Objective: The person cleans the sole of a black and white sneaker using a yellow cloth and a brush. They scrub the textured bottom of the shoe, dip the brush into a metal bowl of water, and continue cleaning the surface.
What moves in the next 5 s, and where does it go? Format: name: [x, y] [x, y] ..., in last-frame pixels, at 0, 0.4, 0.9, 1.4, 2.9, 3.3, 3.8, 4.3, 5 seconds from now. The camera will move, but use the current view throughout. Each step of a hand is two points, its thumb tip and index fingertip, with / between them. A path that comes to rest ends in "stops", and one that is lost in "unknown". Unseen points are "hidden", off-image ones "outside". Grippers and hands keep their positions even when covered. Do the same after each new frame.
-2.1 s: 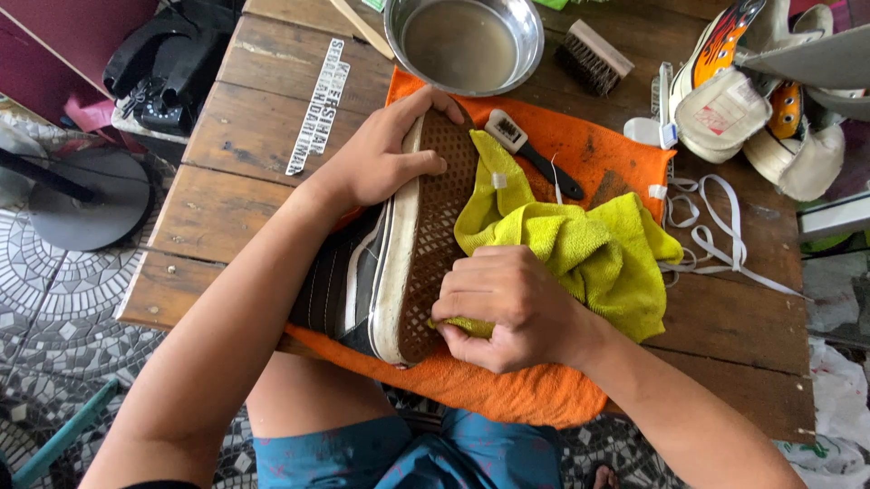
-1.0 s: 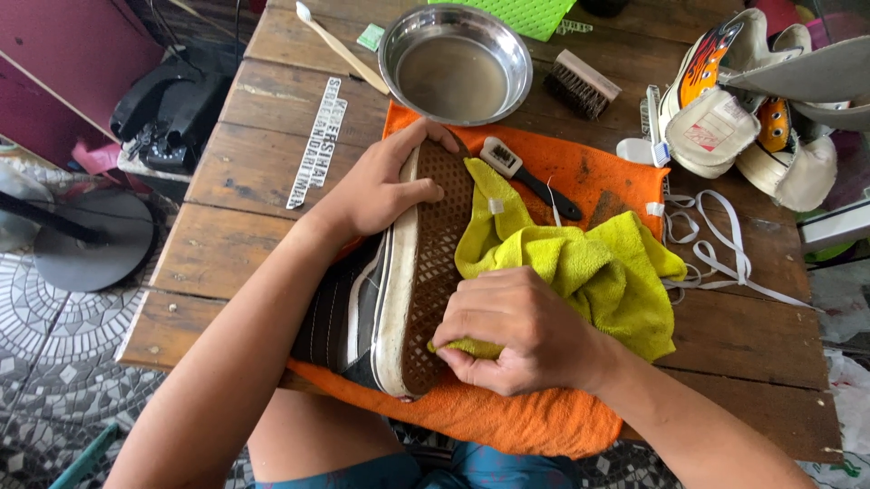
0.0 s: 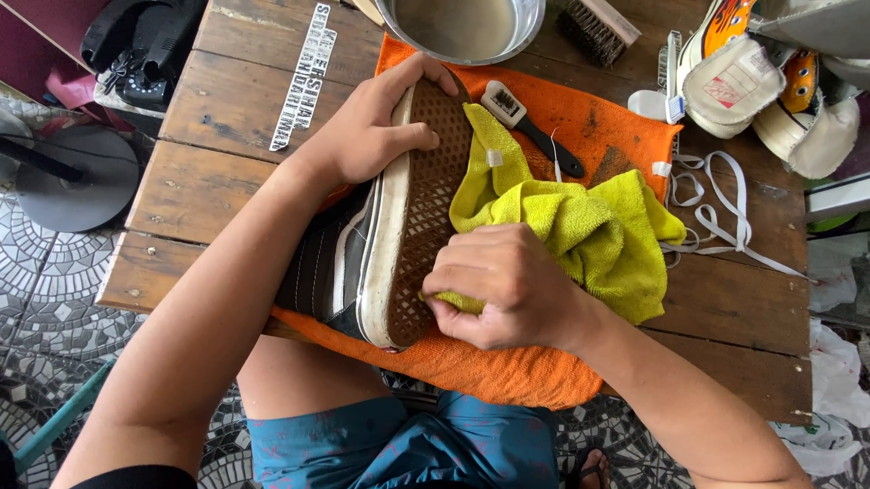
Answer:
right hand: [433, 286]/[435, 298] [421, 296]/[429, 298] [413, 282]/[419, 289] [425, 281]/[434, 280] [413, 307]/[419, 307] [400, 298]/[402, 294] [420, 254]/[422, 254] [407, 303]/[416, 311] [419, 294]/[428, 302]

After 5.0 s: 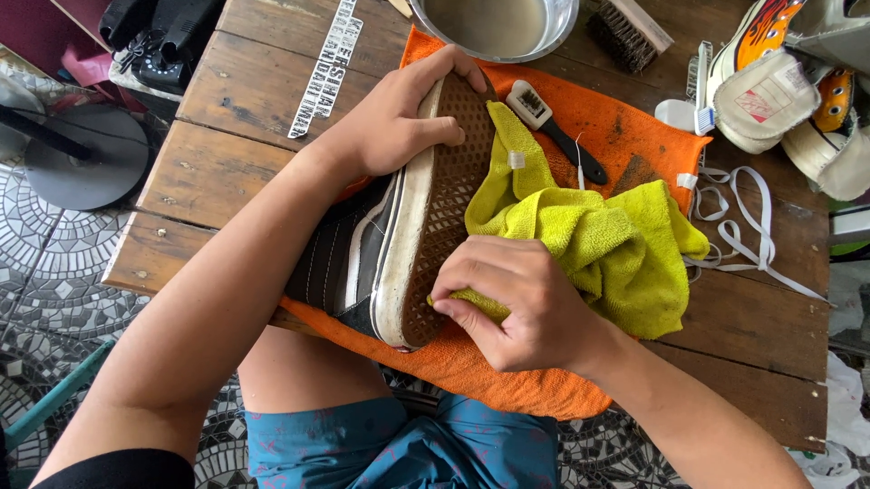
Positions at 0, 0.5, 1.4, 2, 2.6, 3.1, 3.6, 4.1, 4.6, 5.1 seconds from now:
right hand: [435, 293]/[444, 301] [442, 292]/[432, 307] [444, 301]/[442, 309] [427, 306]/[419, 313] [419, 309]/[422, 315] [435, 289]/[434, 289] [425, 315]/[430, 326] [419, 312]/[424, 317] stops

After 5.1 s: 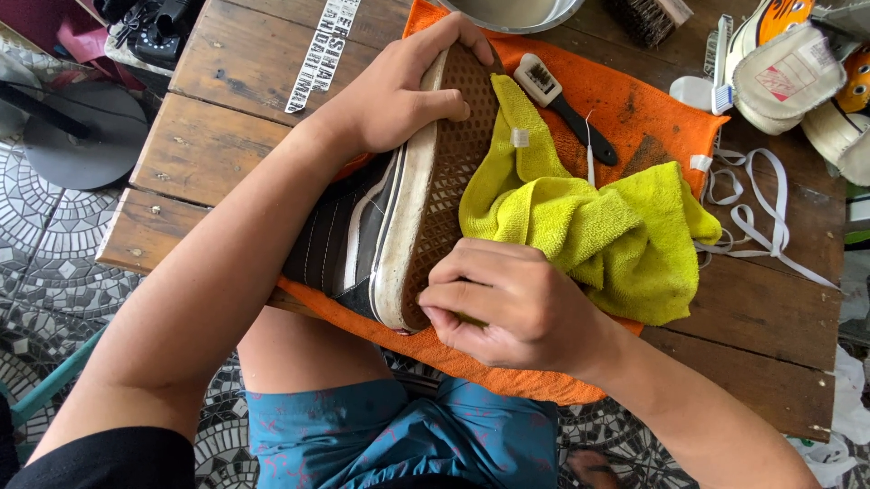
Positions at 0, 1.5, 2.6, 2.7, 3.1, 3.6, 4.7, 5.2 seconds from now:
right hand: [423, 292]/[426, 301] [458, 286]/[466, 289] [461, 275]/[456, 274] [462, 277]/[462, 277] [458, 277]/[460, 277] [453, 270]/[453, 267] [452, 268]/[456, 269] [459, 265]/[459, 260]

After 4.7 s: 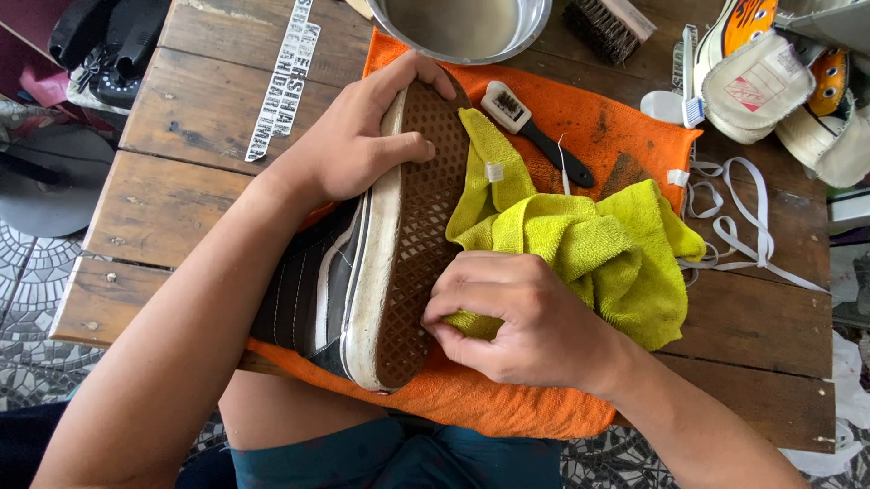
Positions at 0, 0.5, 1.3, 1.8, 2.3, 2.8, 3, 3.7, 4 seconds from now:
right hand: [428, 318]/[431, 322] [435, 313]/[435, 309] [442, 313]/[448, 316] [445, 301]/[442, 296] [441, 284]/[435, 301] [438, 305]/[461, 269] [448, 289]/[457, 277] [457, 263]/[462, 265] [451, 267]/[436, 273]

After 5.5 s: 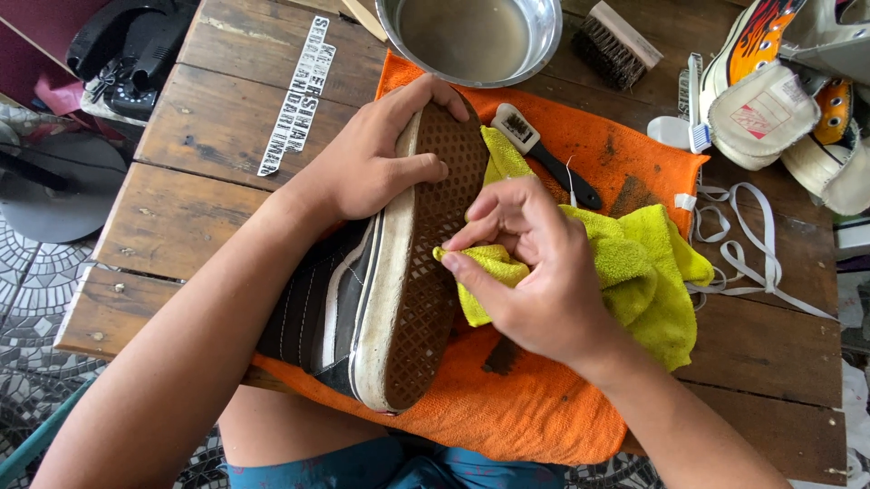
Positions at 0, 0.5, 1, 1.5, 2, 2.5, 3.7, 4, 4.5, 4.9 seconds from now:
yellow cloth: [598, 265] [586, 266] [591, 267] [579, 267] [596, 264] [578, 268] [579, 264] [589, 261] [588, 263] [578, 260]
right hand: [445, 259]/[473, 223] [447, 264]/[425, 288] [433, 267]/[463, 242] [430, 280]/[410, 289] [445, 262]/[460, 221] [423, 267]/[431, 256] [425, 249]/[422, 240] [430, 261]/[454, 206] [444, 254]/[447, 228] [437, 253]/[427, 229]

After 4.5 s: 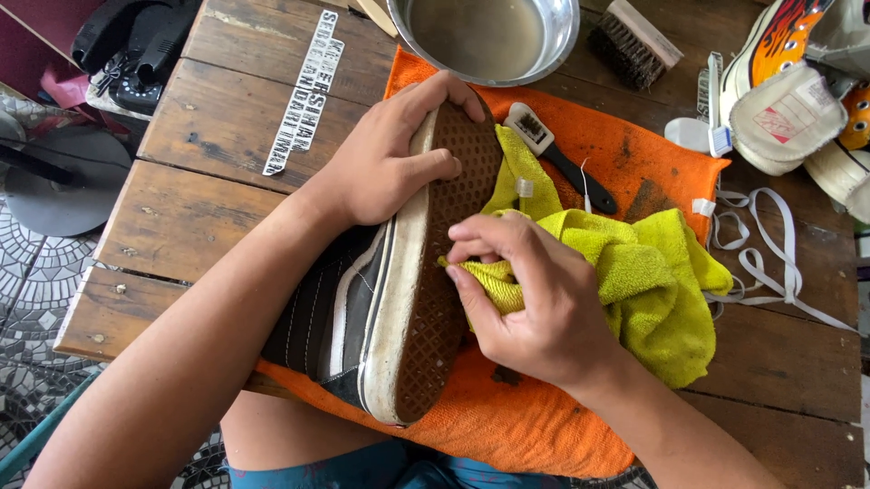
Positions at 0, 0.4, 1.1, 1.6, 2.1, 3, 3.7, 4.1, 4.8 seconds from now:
yellow cloth: [608, 272] [597, 269] [608, 264] [599, 269] [644, 274] [635, 272] [618, 265] stops
right hand: [455, 259]/[458, 232] [448, 257]/[438, 233] [460, 244]/[475, 219] [447, 250]/[446, 230] [479, 239]/[497, 184] [475, 252]/[471, 247] [482, 222]/[475, 223] [464, 221]/[468, 212] [476, 239]/[477, 222]

